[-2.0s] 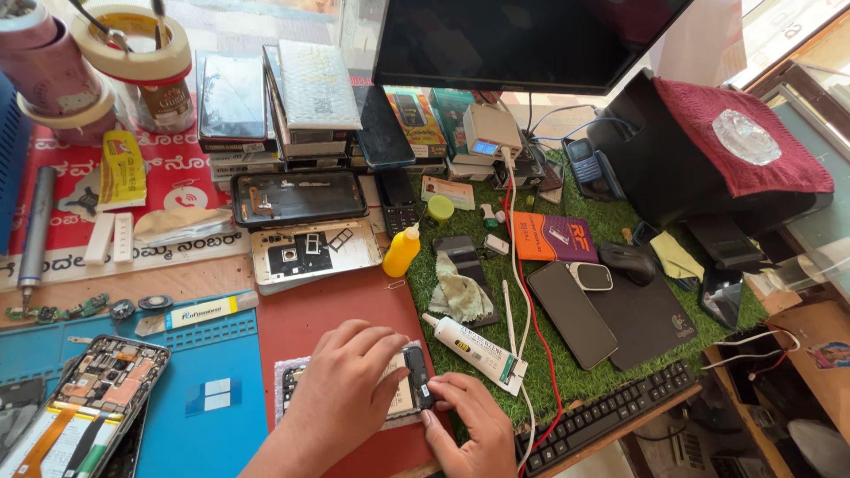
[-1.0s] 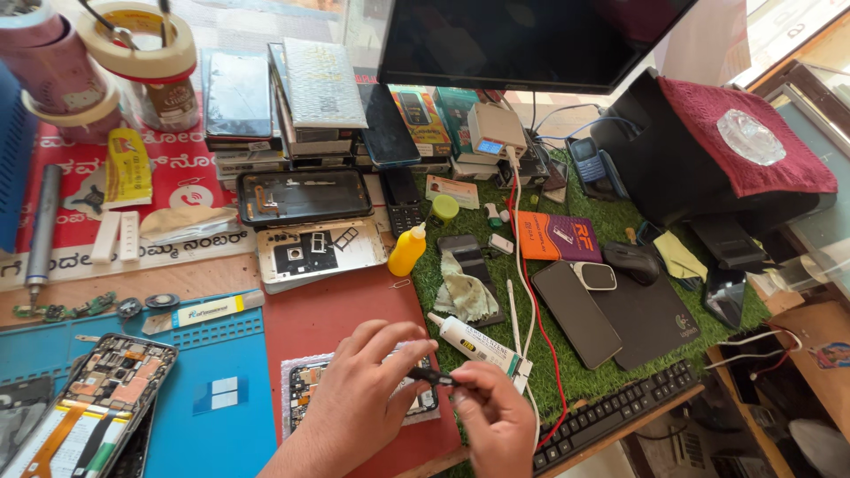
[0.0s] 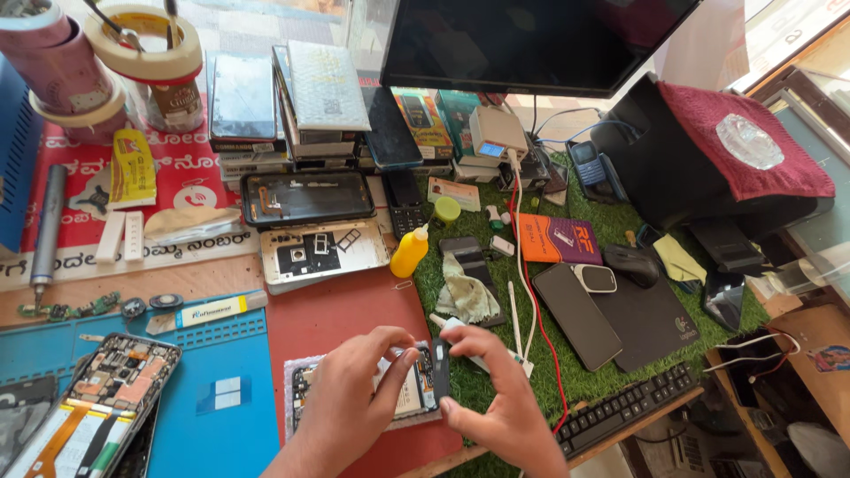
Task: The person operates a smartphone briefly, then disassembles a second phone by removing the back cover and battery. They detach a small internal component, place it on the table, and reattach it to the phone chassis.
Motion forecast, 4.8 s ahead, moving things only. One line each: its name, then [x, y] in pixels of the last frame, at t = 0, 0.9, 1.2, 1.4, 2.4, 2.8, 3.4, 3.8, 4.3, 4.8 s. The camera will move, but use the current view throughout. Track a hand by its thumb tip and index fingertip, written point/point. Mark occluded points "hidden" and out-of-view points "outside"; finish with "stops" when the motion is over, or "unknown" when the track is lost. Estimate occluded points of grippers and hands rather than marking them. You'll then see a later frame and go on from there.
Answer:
small black phone speaker module: [440, 369] [423, 380] [424, 380] [425, 381] [425, 386] [428, 381] [447, 375] [448, 379] [447, 378] [458, 375]
left hand: [411, 360]/[405, 341] [409, 431]/[415, 339] [409, 430]/[416, 337] [415, 426]/[417, 341] [421, 437]/[428, 345] [412, 423]/[419, 338] [422, 432]/[421, 339] [424, 434]/[421, 340] [430, 428]/[417, 338] [432, 426]/[413, 342]
right hand: [445, 406]/[454, 352] [434, 413]/[429, 375] [435, 414]/[430, 373] [437, 414]/[435, 373] [432, 412]/[442, 385] [431, 401]/[444, 391] [456, 403]/[458, 384] [461, 401]/[463, 383] [459, 401]/[461, 385] [462, 401]/[463, 392]

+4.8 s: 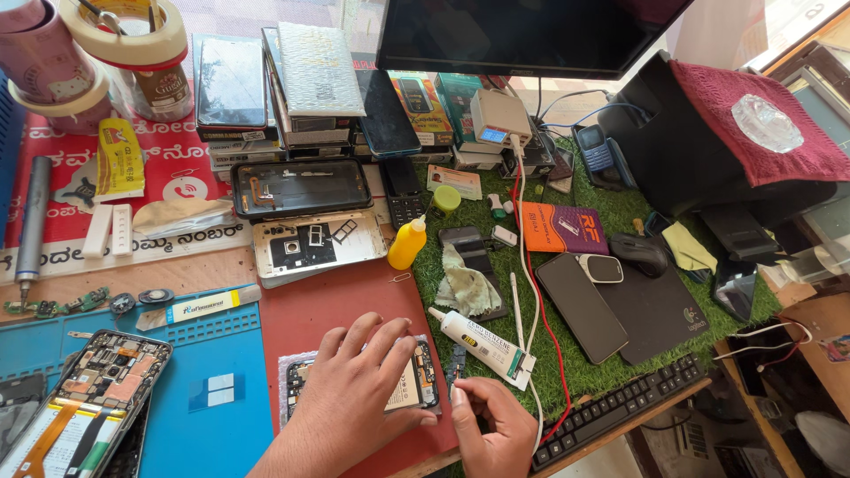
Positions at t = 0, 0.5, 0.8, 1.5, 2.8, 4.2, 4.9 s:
small black phone speaker module: [457, 368] [442, 352] [438, 354] [438, 355] [438, 362] [449, 354] [450, 355]
right hand: [461, 395]/[462, 385] [460, 370]/[460, 353] [456, 371]/[454, 354] [455, 372]/[453, 353] [460, 384]/[451, 361] [466, 369]/[467, 355] [468, 368]/[466, 355]

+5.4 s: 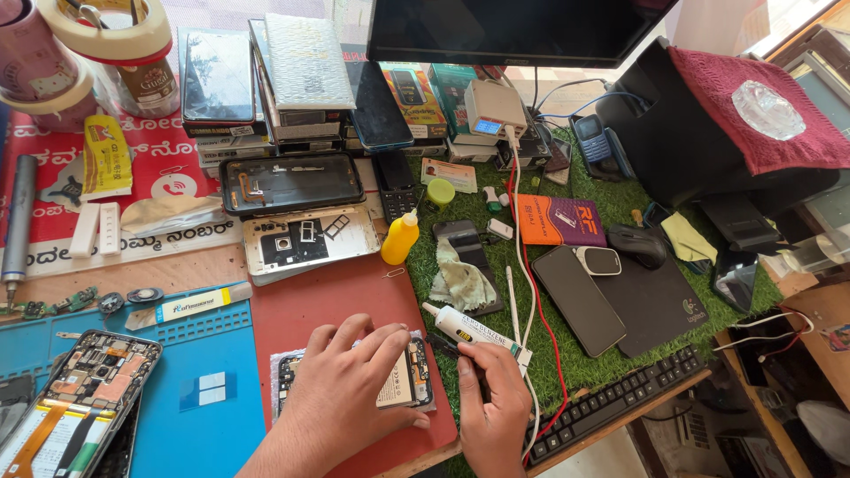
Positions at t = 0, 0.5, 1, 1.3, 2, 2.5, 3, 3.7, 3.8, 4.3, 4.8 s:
small black phone speaker module: [446, 345] [448, 350] [425, 364] [418, 368] [417, 365] [414, 360] [414, 371] stops
left hand: [427, 427]/[407, 330] [428, 423]/[412, 336] [419, 426]/[395, 326] [413, 443]/[399, 324] [406, 432]/[399, 339] [406, 425]/[395, 341] [402, 424]/[398, 335] unknown
right hand: [465, 362]/[464, 348] [457, 369]/[467, 356] [432, 396]/[434, 378] [422, 403]/[422, 384] [419, 408]/[416, 383] [419, 406]/[411, 379] [423, 386]/[415, 356] [421, 391]/[413, 356] [421, 391]/[412, 356] [420, 392]/[413, 361] [424, 392]/[443, 358]

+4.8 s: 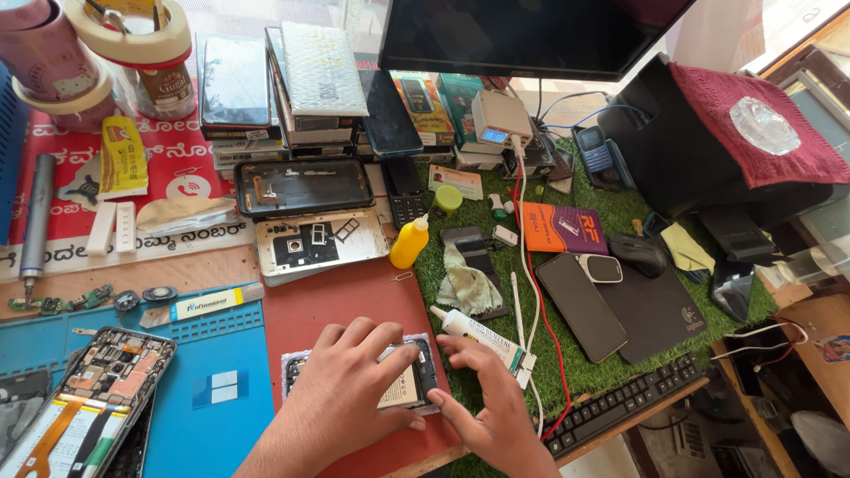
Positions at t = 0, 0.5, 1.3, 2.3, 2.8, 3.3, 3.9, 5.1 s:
left hand: [417, 431]/[414, 352] [424, 425]/[414, 345] [426, 427]/[416, 347] [436, 433]/[420, 373] [432, 422]/[417, 374] [429, 425]/[422, 368] [428, 431]/[420, 367] [430, 433]/[406, 360]
right hand: [434, 393]/[453, 361] [435, 398]/[438, 367] [438, 402]/[449, 384] [449, 403]/[452, 389] [444, 402]/[449, 384] [444, 407]/[450, 388] [444, 411]/[442, 390] [436, 410]/[436, 391]

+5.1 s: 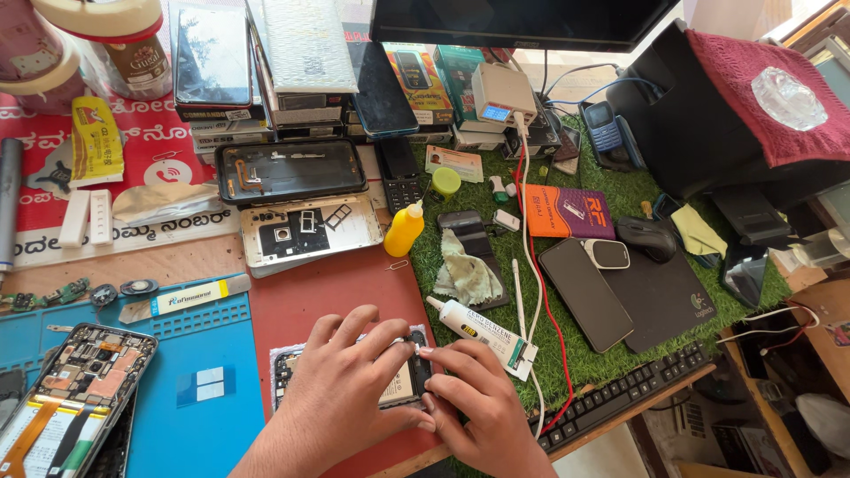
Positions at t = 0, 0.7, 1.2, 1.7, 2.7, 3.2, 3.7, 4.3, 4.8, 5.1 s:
small black phone speaker module: [420, 366] [427, 362] [445, 347] [458, 343] [461, 343] [464, 342] [452, 353] [420, 366] stops
left hand: [425, 424]/[400, 349] [423, 425]/[408, 338] [430, 424]/[416, 324] [428, 424]/[406, 348] [428, 426]/[404, 357] [426, 426]/[397, 367] [423, 380]/[407, 339] [406, 369]/[411, 344] [392, 355]/[399, 328] [380, 358]/[402, 329]
right hand: [432, 400]/[431, 381] [432, 387]/[434, 361] [464, 360]/[465, 352] [488, 351]/[484, 347] [494, 351]/[484, 348] [492, 351]/[486, 345] [477, 374]/[485, 364] [426, 397]/[445, 371] [421, 386]/[433, 362] [420, 383]/[427, 359]

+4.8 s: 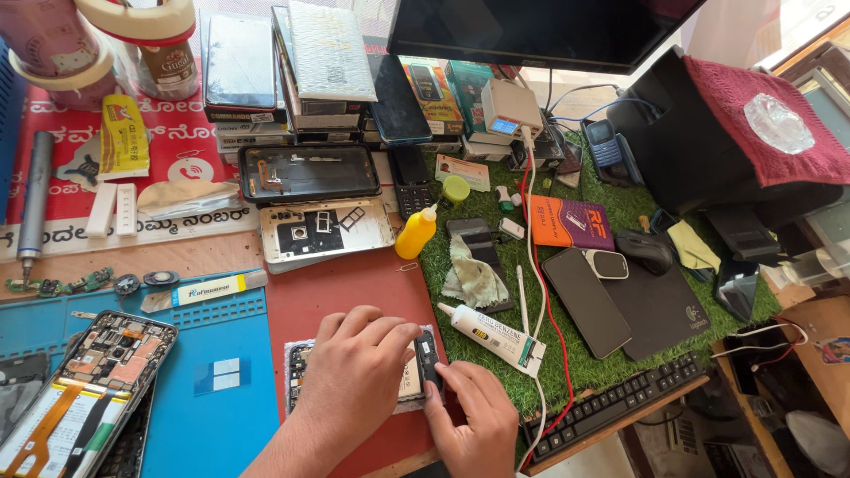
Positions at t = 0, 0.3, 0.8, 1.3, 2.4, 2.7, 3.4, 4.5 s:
left hand: [404, 357]/[412, 330] [392, 359]/[414, 332] [401, 358]/[407, 333] [401, 359]/[409, 334] [398, 373]/[414, 344] [402, 374]/[416, 343] [402, 375]/[418, 338] [418, 369]/[417, 342]

